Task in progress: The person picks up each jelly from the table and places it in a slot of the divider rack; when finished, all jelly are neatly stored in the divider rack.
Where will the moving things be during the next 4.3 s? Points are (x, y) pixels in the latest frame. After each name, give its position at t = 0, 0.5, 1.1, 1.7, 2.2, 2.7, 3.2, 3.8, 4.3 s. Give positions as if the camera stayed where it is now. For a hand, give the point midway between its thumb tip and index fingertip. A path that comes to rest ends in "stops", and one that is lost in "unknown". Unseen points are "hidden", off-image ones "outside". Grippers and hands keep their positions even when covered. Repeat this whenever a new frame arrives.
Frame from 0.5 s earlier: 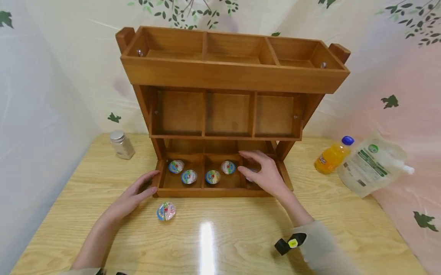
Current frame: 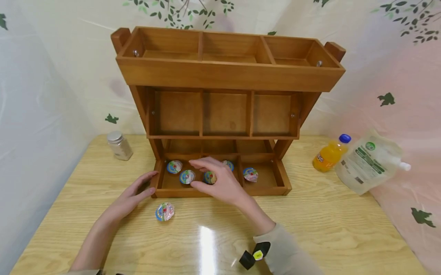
small jelly cup with colorful lid: (165, 212) (165, 212) (165, 213) (165, 213) (179, 210) (212, 191) (247, 174) (264, 164) (265, 163)
right hand: (191, 174) (161, 205) (164, 213) (163, 212) (175, 209) (210, 193) (245, 175) (261, 163) (262, 162)

